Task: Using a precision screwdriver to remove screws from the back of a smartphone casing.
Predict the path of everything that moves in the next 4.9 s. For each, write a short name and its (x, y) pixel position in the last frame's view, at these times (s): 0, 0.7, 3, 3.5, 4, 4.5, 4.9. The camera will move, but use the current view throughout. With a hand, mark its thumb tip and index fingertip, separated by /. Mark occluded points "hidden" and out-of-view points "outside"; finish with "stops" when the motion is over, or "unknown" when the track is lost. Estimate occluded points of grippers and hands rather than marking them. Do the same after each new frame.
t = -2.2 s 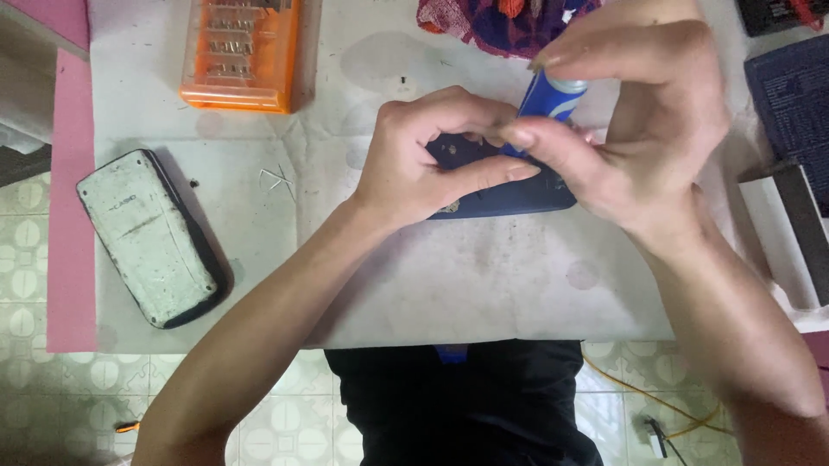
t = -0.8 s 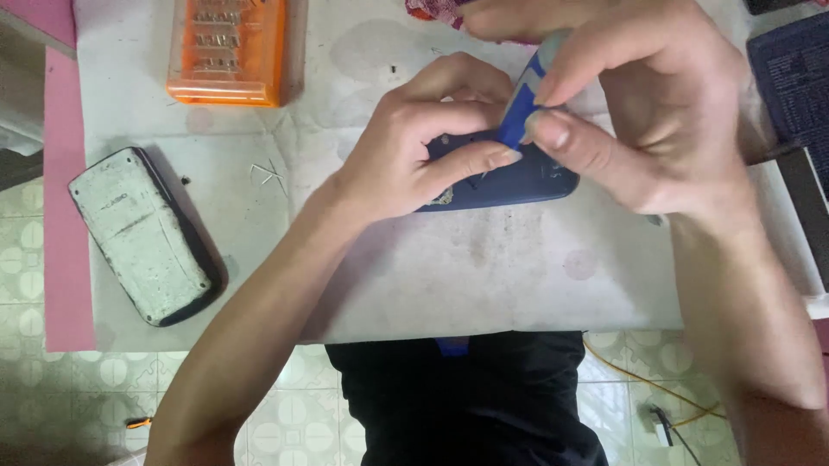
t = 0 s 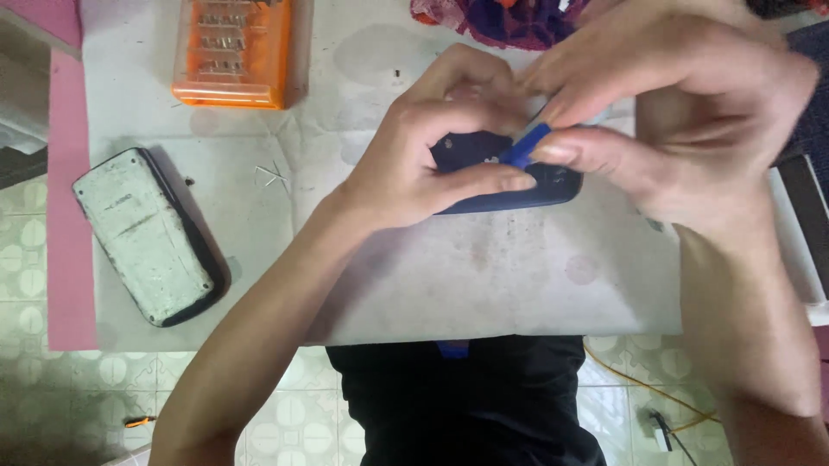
blue and grey precision screwdriver: (530, 142) (526, 130) (533, 114) (525, 156) (517, 131) (525, 122) (519, 124)
left hand: (527, 182)/(531, 136) (516, 181)/(537, 137) (542, 162)/(493, 137) (539, 196)/(511, 142) (536, 170)/(504, 125) (523, 171)/(530, 97) (518, 170)/(530, 116)
right hand: (528, 140)/(560, 108) (550, 111)/(557, 80) (520, 111)/(592, 63) (575, 161)/(546, 123) (570, 104)/(526, 77) (556, 95)/(522, 67) (517, 128)/(524, 80)

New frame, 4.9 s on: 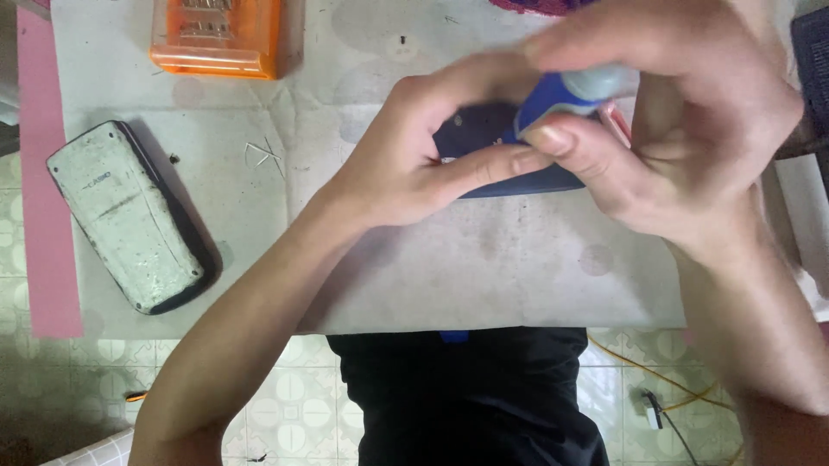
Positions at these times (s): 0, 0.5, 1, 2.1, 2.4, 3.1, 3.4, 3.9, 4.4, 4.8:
blue and grey precision screwdriver: (547, 104) (552, 93) (546, 88) (556, 89) (550, 95) (552, 103) (548, 96) (542, 89) (546, 90) (555, 92)
left hand: (543, 157)/(558, 94) (527, 168)/(565, 84) (541, 155)/(545, 104) (555, 166)/(538, 129) (530, 145)/(542, 109) (542, 174)/(557, 115) (541, 165)/(539, 121) (533, 149)/(543, 112) (535, 144)/(538, 119) (545, 145)/(537, 109)
right hand: (546, 108)/(555, 51) (526, 114)/(595, 35) (522, 98)/(593, 48) (538, 116)/(608, 25) (560, 74)/(561, 42) (555, 83)/(597, 44) (527, 123)/(577, 31) (565, 76)/(605, 32) (546, 116)/(578, 35) (565, 95)/(608, 28)

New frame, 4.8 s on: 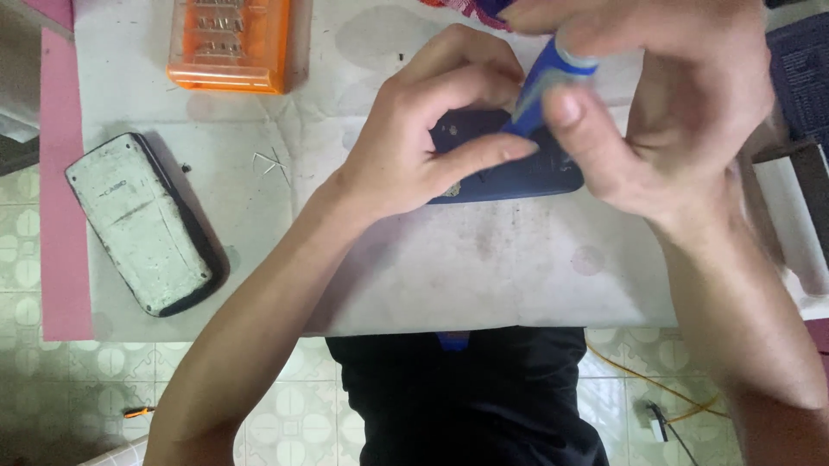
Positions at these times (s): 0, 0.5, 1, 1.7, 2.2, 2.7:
blue and grey precision screwdriver: (536, 96) (528, 108) (538, 89) (537, 99) (612, 33) (641, 40)
left hand: (530, 145)/(522, 113) (534, 160)/(528, 92) (528, 148)/(530, 103) (517, 152)/(534, 84) (484, 152)/(487, 107) (484, 185)/(480, 178)
right hand: (544, 98)/(579, 38) (541, 138)/(564, 40) (539, 93)/(563, 27) (543, 80)/(568, 29) (555, 98)/outside (648, 29)/outside

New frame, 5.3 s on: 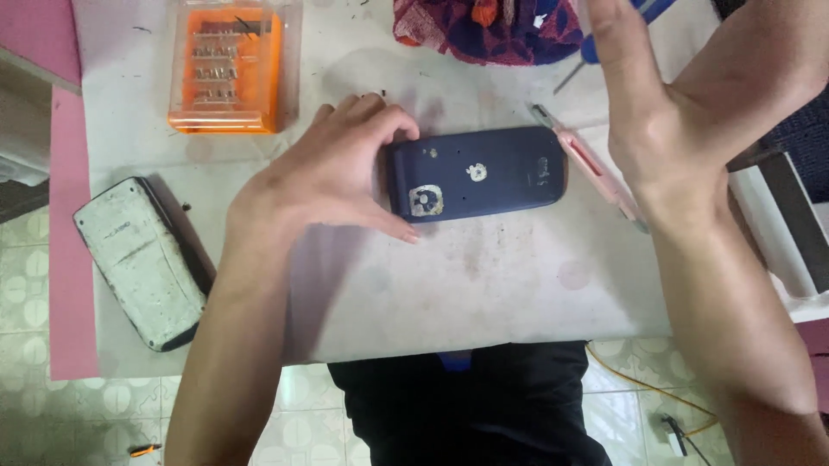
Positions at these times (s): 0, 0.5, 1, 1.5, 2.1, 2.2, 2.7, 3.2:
blue and grey precision screwdriver: hidden (531, 96) (504, 105) (497, 106) (489, 93) (495, 83) (489, 114) (493, 117)
dark blue phone-like casing with stickers: (477, 173) (541, 201) (538, 200) (538, 200) (540, 177) (538, 160) (538, 176) (548, 205)
left hand: (410, 242)/(410, 145) (464, 258)/(463, 159) (464, 227)/(448, 168) (465, 227)/(446, 169) (470, 227)/(465, 161) (490, 234)/(479, 160) (509, 227)/(495, 144) (490, 244)/(512, 164)

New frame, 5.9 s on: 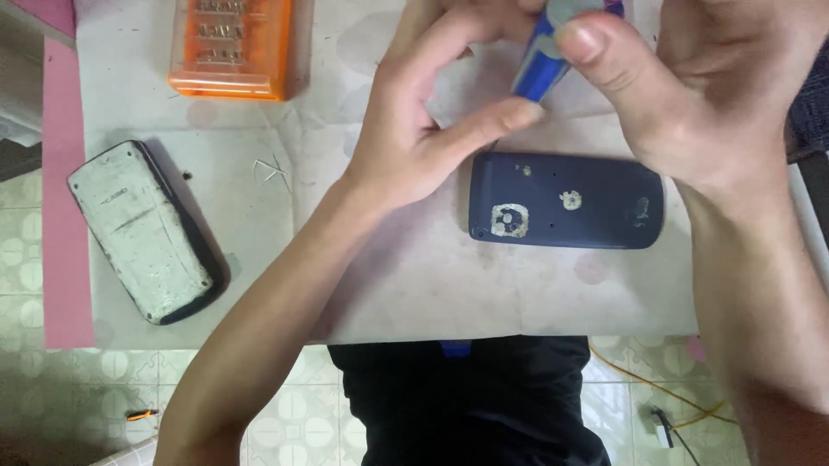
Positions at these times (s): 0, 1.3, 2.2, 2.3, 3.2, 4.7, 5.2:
blue and grey precision screwdriver: (540, 70) (517, 68) (531, 71) (523, 79) (534, 81) (532, 81) (537, 93)
left hand: (539, 111)/(519, 44) (532, 117)/(522, 75) (530, 131)/(529, 89) (536, 133)/(514, 95) (541, 131)/(531, 64) (522, 118)/(539, 40) (528, 139)/(542, 102)

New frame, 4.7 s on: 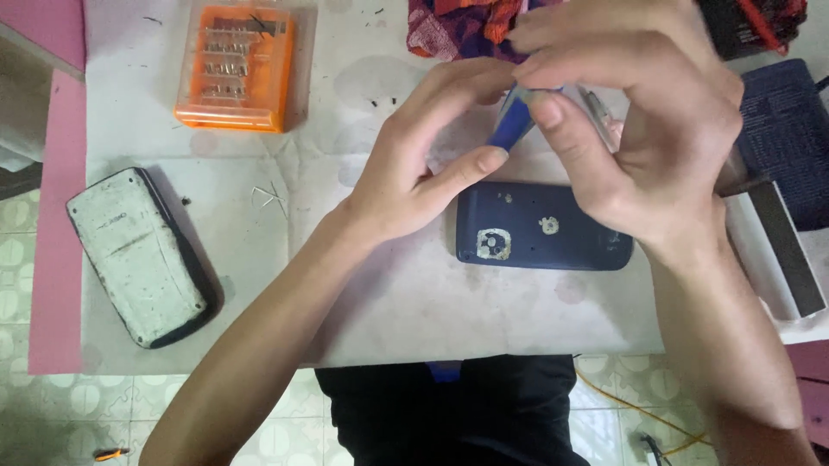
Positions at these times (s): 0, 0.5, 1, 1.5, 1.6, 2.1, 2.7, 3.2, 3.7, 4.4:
blue and grey precision screwdriver: (513, 122) (518, 132) (516, 133) (516, 140) (517, 132) (512, 117) (526, 128) (492, 117) (490, 110) hidden
left hand: (505, 153)/(518, 88) (511, 171)/(522, 139) (511, 173)/(519, 142) (519, 180)/(525, 138) (516, 174)/(530, 140) (507, 157)/(513, 119) (533, 173)/(497, 130) (523, 146)/(488, 116) (500, 141)/(478, 108) (465, 136)/(468, 128)
right hand: (533, 86)/(535, 61) (541, 110)/(545, 86) (550, 116)/(526, 97) (517, 128)/(553, 93) (538, 105)/(563, 76) (532, 105)/(549, 49) (528, 99)/(555, 68) (517, 96)/(502, 57) (478, 142)/(503, 64) unknown

